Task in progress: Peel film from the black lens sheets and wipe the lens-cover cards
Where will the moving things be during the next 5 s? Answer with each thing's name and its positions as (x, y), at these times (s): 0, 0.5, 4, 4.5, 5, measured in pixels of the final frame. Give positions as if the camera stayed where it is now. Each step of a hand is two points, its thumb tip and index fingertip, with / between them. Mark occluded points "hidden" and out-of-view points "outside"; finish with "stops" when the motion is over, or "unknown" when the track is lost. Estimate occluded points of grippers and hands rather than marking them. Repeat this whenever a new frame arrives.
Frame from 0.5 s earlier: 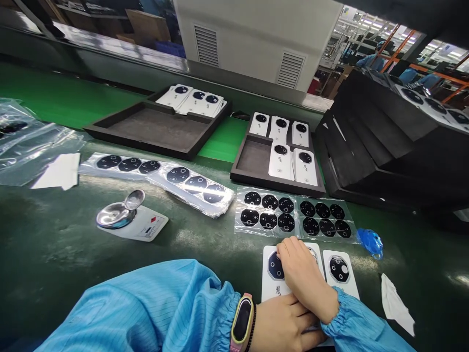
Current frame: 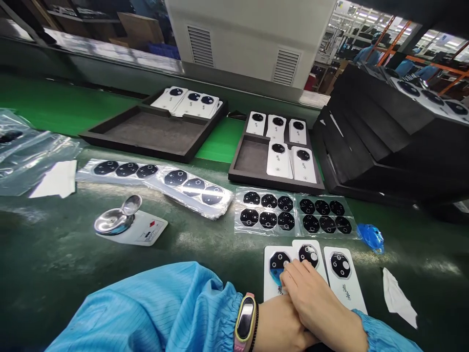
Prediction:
blue protective film: (276, 277) (368, 235) hidden hidden hidden
white wiping cloth: (398, 297) (398, 297) (66, 229) (62, 231) (273, 235)
left hand: outside/(317, 331) outside/(331, 327) unknown
right hand: (296, 282)/(285, 293) (374, 230)/(372, 243) (97, 220)/(93, 233) (91, 222)/(90, 240) (257, 221)/(260, 234)

